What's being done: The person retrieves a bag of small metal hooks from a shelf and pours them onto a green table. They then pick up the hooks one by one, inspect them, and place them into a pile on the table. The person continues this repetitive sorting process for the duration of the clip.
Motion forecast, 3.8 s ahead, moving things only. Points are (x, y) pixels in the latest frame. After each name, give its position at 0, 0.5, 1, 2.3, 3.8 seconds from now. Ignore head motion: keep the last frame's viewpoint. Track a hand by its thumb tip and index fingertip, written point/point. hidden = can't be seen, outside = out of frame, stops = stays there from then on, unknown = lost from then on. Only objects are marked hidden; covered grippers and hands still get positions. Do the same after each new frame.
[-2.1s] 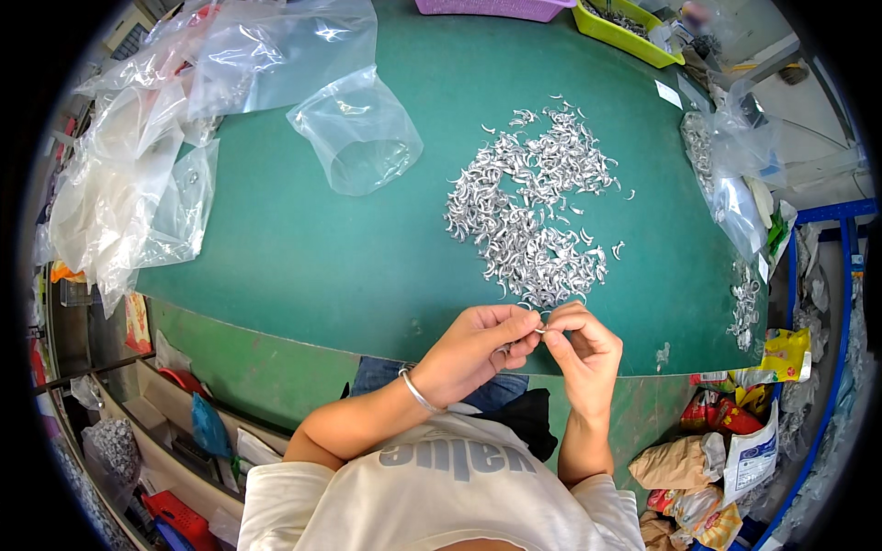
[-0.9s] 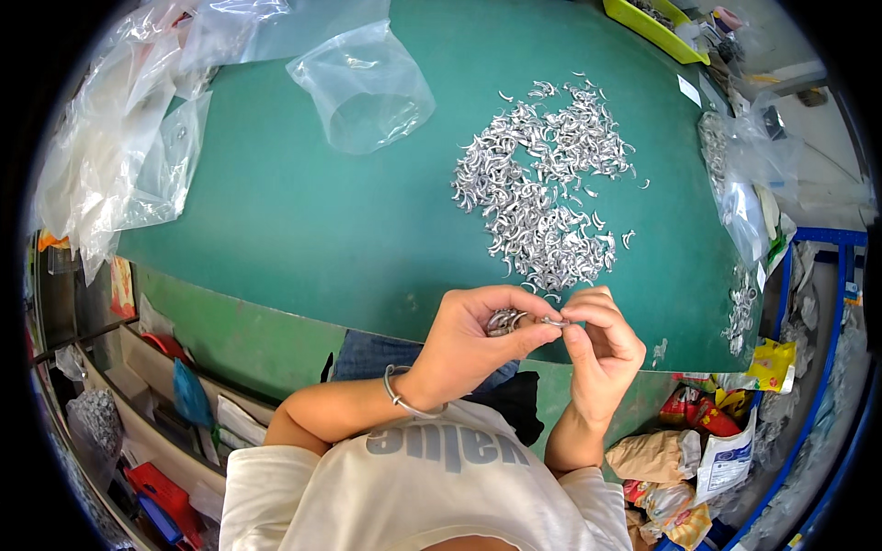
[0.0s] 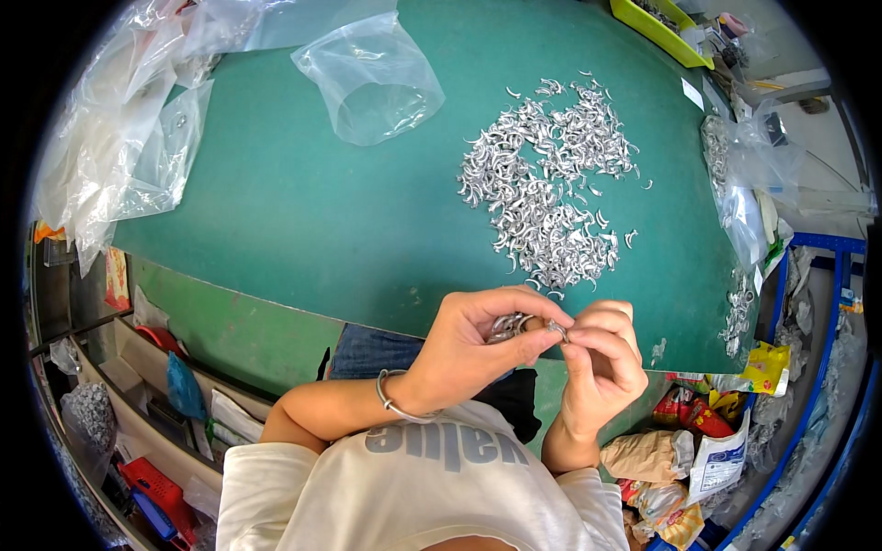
handful of small silver hooks: (507, 326) (509, 324) hidden (511, 319) (532, 308)
small curved silver hook: (558, 329) (534, 311) hidden hidden hidden
small curved silver hook: hidden hidden (583, 259) (570, 325) (568, 314)
left hand: (551, 337)/(562, 322) (528, 295)/(542, 309) (529, 288)/(543, 290) (551, 326)/(557, 319) (553, 304)/(560, 309)
right hand: (552, 340)/(567, 330) (584, 254)/(592, 235) (588, 272)/(592, 267) (556, 330)/(570, 316) (574, 316)/(579, 309)

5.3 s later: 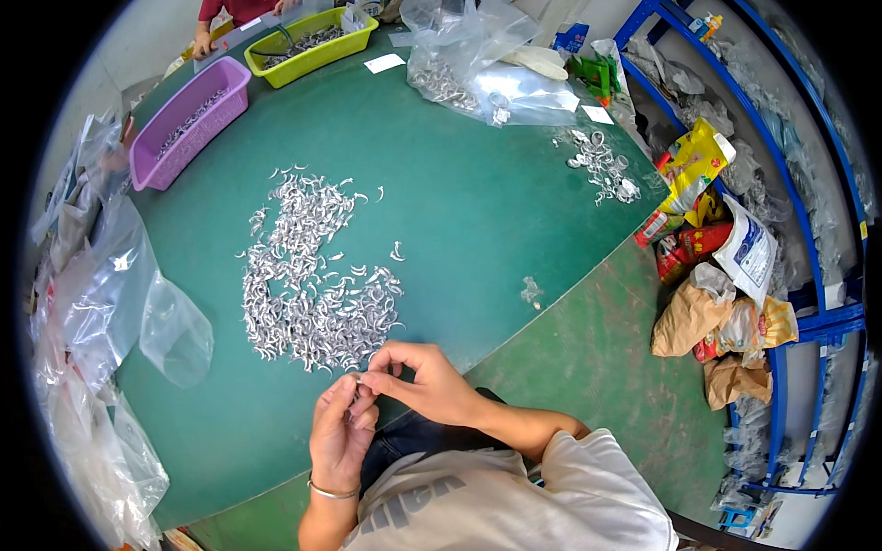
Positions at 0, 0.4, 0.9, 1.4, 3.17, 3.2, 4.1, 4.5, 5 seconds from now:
handful of small silver hooks: (353, 399) (337, 405) (336, 402) (334, 399) (340, 400) (340, 400) (344, 416) (349, 412) (340, 396)
small curved silver hook: (358, 377) (336, 378) hidden hidden hidden hidden hidden hidden hidden
small curved silver hook: hidden hidden hidden (373, 342) (371, 383) (371, 383) hidden hidden hidden
left hand: (345, 377)/(361, 381) (319, 377)/(336, 375) (339, 380)/(353, 369) (349, 387)/(357, 370) (353, 393)/(364, 378) (352, 393)/(364, 379) (331, 391)/(349, 391) (344, 385)/(360, 372) (352, 384)/(362, 369)
right hand: (367, 380)/(371, 381) (370, 360)/(366, 333) (377, 352)/(369, 341) (381, 345)/(378, 337) (383, 394)/(373, 379) (383, 392)/(374, 378) (371, 366)/(352, 341) (385, 332)/(376, 324) (392, 331)/(383, 317)

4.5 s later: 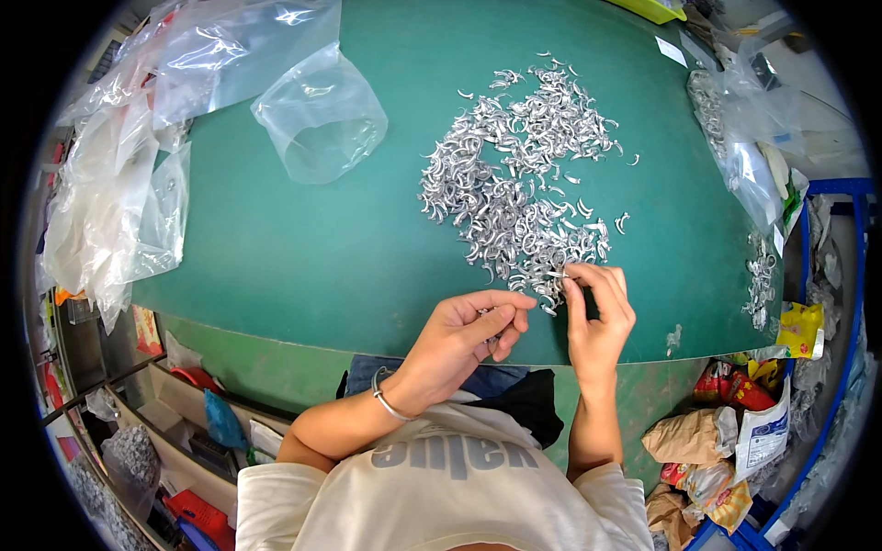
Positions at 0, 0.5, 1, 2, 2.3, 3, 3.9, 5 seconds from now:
handful of small silver hooks: (491, 335) (493, 312) (495, 324) (491, 315) (493, 335) (485, 326) (502, 309) (501, 330)
small curved silver hook: (560, 274) (581, 276) (547, 319) (538, 320) (525, 316) (520, 320) hidden hidden
small curved silver hook: hidden hidden hidden hidden hidden (588, 272) (562, 301) (552, 330)
left hand: (511, 307)/(532, 304) (521, 312)/(535, 303) (539, 331)/(540, 317) (517, 312)/(530, 317) (513, 303)/(532, 305) (508, 306)/(531, 299) (532, 302)/(544, 304) (537, 340)/(546, 318)
right hand: (568, 282)/(571, 270) (582, 289)/(588, 272) (559, 324)/(573, 301) (548, 326)/(566, 310) (585, 274)/(595, 262) (589, 283)/(593, 275) (571, 301)/(573, 295) (552, 332)/(560, 322)

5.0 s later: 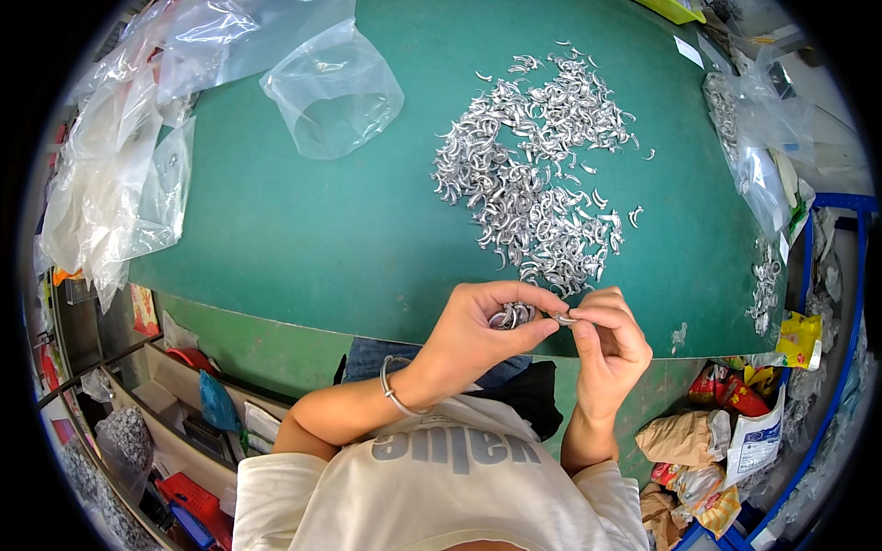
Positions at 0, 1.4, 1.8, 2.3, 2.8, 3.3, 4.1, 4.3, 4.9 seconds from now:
handful of small silver hooks: (511, 317) (491, 327) hidden hidden hidden hidden (462, 329) (457, 324) (458, 344)
pile of small silver hooks: (532, 171) (532, 171) (530, 160) (530, 162) (544, 153) stops
small curved silver hook: hidden hidden hidden hidden hidden (596, 238) (517, 325) (521, 331) (494, 326)
left hand: (548, 329)/(557, 307) (509, 290)/(528, 311) (504, 282)/(527, 304) (464, 267)/(489, 283) (466, 272)/(492, 277) (460, 284)/(481, 283) (509, 334)/(518, 319) (506, 335)/(512, 323) (484, 307)/(489, 333)
right hand: (563, 322)/(573, 311) (557, 254)/(563, 242) (508, 249)/(518, 199) (540, 292)/(531, 277) (621, 190)/(620, 178) (601, 245)/(611, 248) (523, 332)/(519, 316) (530, 342)/(527, 323) (528, 297)/(535, 278)

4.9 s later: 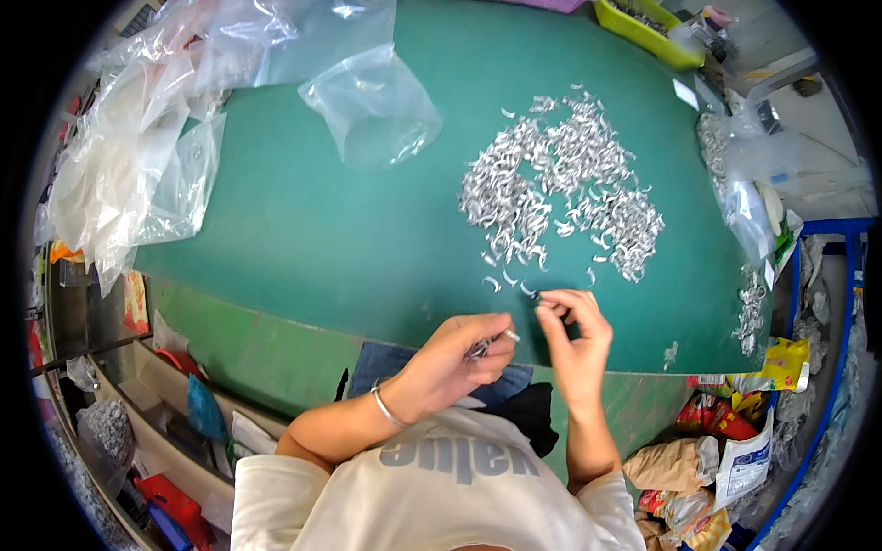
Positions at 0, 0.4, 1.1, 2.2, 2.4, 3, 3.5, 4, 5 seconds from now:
handful of small silver hooks: (478, 350) (474, 331) (476, 321) (485, 335) (488, 328) (486, 314) (482, 321) (486, 324) (489, 345)
small curved silver hook: (528, 291) (534, 288) (525, 313) (504, 327) hidden hidden hidden hidden hidden
small curved silver hook: hidden hidden hidden (541, 263) (540, 259) (525, 309) (529, 317) (534, 326) hidden
left hand: (503, 317)/(506, 341) (486, 308)/(490, 320) (515, 319)/(519, 308) (499, 306)/(507, 326) (497, 299)/(504, 323) (524, 316)/(531, 298) (523, 324)/(526, 311) (519, 321)/(539, 318) (508, 322)/(499, 346)
right hand: (538, 313)/(544, 296) (533, 292)/(539, 287) (527, 320)/(526, 311) (551, 282)/(560, 269) (544, 267)/(552, 257) (530, 315)/(531, 308) (535, 324)/(540, 314) (538, 334)/(547, 326) (557, 284)/(561, 278)

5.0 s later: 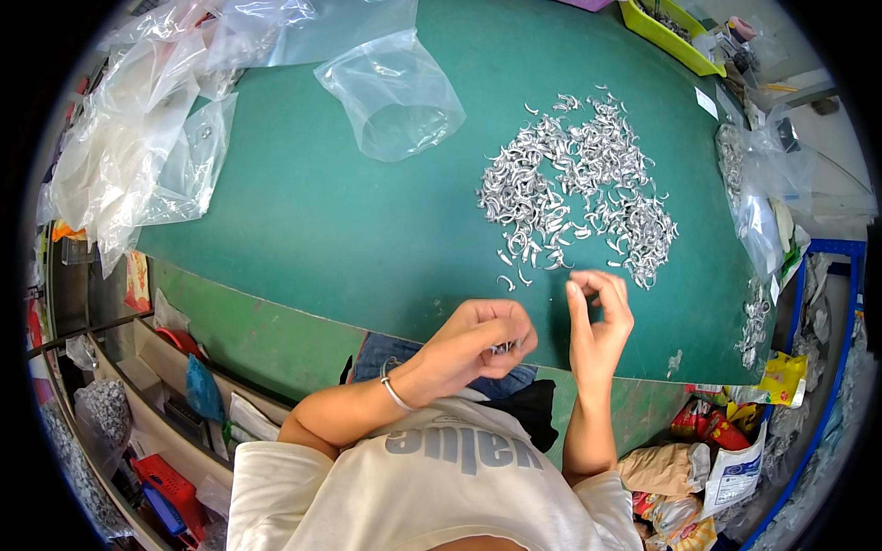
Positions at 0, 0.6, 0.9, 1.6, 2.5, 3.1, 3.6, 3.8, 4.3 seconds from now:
handful of small silver hooks: (503, 346) (500, 313) (503, 318) (500, 320) (502, 323) (505, 341) (491, 337) (493, 335) (493, 307)
small curved silver hook: (568, 266) (544, 315) (550, 326) (550, 321) hidden hidden hidden hidden hidden
small curved silver hook: hidden hidden hidden (557, 254) (573, 321) (534, 332) hidden hidden hidden
small curved silver hook: hidden hidden hidden hidden (551, 265) (551, 265) (551, 267) (549, 268) (548, 306)
left hand: (523, 324)/(513, 347) (535, 317)/(541, 306) (537, 320)/(545, 320) (532, 315)/(542, 321) (531, 330)/(542, 320) (525, 316)/(528, 331) (507, 318)/(519, 326) (509, 313)/(526, 317) (522, 306)/(531, 302)
right hand: (572, 286)/(577, 281) (556, 321)/(560, 316) (550, 331)/(559, 316) (562, 267)/(564, 256) (586, 317)/(580, 310) (549, 327)/(547, 325) (553, 277)/(560, 271) (553, 275)/(558, 270) (544, 312)/(552, 292)

